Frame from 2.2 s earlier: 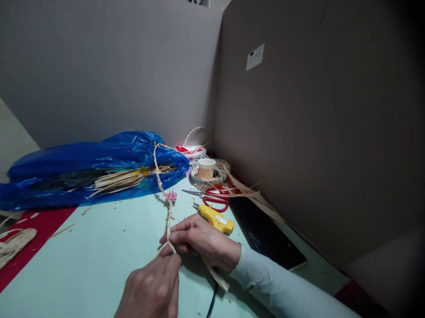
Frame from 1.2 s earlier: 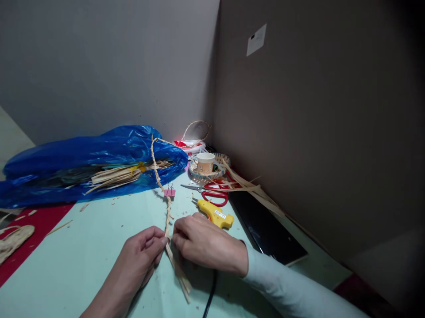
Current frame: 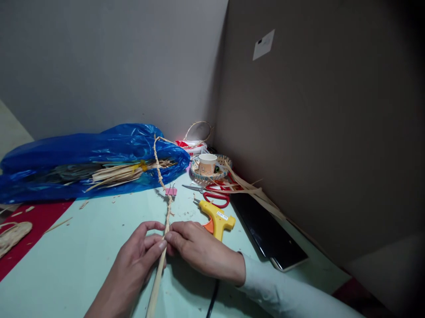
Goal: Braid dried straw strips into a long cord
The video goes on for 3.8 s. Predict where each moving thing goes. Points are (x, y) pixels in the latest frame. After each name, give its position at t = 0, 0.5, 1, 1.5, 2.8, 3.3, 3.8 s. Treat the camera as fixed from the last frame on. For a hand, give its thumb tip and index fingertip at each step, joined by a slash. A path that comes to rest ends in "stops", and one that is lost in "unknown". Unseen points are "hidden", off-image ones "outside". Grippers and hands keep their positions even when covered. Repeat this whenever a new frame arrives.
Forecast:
left hand: (173, 236)/(166, 230) (168, 242)/(162, 262) (174, 266)/(176, 280) (174, 234)/(170, 240) (172, 244)/(166, 240) (168, 250)/(164, 272) (165, 254)/(164, 276)
right hand: (168, 235)/(173, 252) (171, 236)/(173, 257) (167, 239)/(164, 254) (168, 239)/(169, 259) (165, 241)/(170, 259) (170, 244)/(170, 267) (165, 248)/(164, 267)

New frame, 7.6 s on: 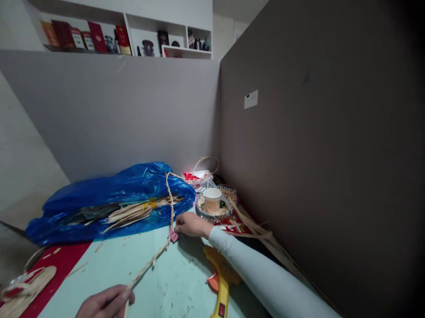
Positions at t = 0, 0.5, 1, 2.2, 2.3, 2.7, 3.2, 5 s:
braided straw cord: hidden hidden hidden (180, 195) (181, 195) (178, 195) (171, 195) hidden
right hand: (176, 231)/(176, 231) (177, 237)/(175, 234) (180, 240)/(176, 234) (177, 239)/(177, 234) (178, 239)/(177, 234) (176, 239)/(177, 235) (178, 239)/(178, 235) (160, 259)/(158, 259)

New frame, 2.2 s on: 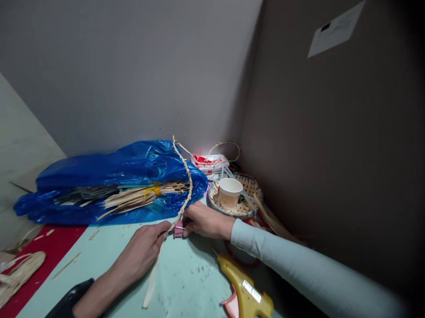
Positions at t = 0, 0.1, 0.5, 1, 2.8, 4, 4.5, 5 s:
braided straw cord: (190, 184) (191, 183) (187, 183) (179, 183) hidden (163, 186) (166, 179) (165, 181)
right hand: (184, 237)/(184, 230) (185, 237)/(184, 231) (183, 236)/(184, 231) (185, 237)/(185, 231) (159, 289)/(158, 282) (189, 251)/(184, 257) (189, 254)/(187, 254) (218, 251)/(214, 246)

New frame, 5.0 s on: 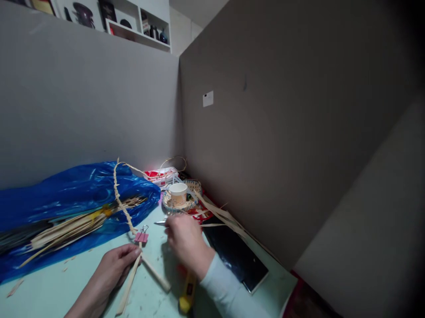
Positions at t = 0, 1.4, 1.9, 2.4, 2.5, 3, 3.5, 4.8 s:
dried straw strip: (211, 225) (146, 291) (135, 307) (117, 314) (121, 316) outside outside (90, 317)
left hand: (149, 249)/(141, 257) (144, 249)/(139, 252) (140, 251)/(140, 251) (143, 252)/(139, 251) (143, 253)/(140, 251) (143, 253)/(139, 253) (142, 255)/(140, 261) (141, 251)/(131, 253)
right hand: (170, 235)/(168, 235) (138, 265)/(143, 274) (145, 266)/(144, 281) (140, 263)/(143, 276) (150, 246)/(152, 248) (143, 250)/(144, 260) stops

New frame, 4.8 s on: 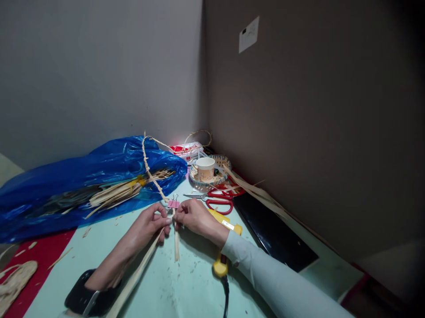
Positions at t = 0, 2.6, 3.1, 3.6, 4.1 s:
dried straw strip: (139, 269) (185, 263) (195, 259) (190, 271) (195, 303)
left hand: (175, 218)/(166, 219) (171, 219)/(170, 212) (182, 220)/(177, 224) (179, 217)/(171, 229) (178, 219)/(175, 226)
right hand: (178, 217)/(178, 225) (174, 219)/(175, 219) (179, 221)/(177, 222) (182, 221)/(180, 226) (174, 246)/(170, 244)

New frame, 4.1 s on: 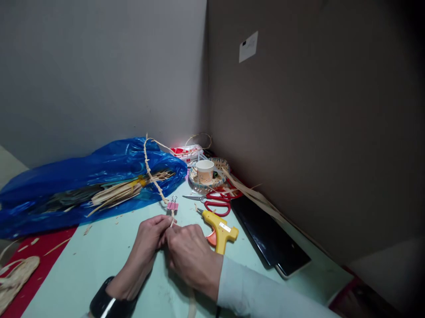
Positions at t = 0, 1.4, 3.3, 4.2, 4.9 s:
dried straw strip: (191, 300) (194, 269) (157, 276) (159, 259) (162, 251)
wide dried straw strip: (252, 193) (252, 193) (252, 193) (252, 193) (261, 189)
left hand: (177, 219)/(174, 226) (172, 222)/(170, 234) (177, 222)/(176, 227) (180, 223)/(175, 238) (179, 221)/(175, 239)
right hand: (172, 245)/(169, 243) (178, 221)/(177, 234) (180, 209)/(177, 217) (218, 197)/(215, 200) (245, 166)/(245, 175)

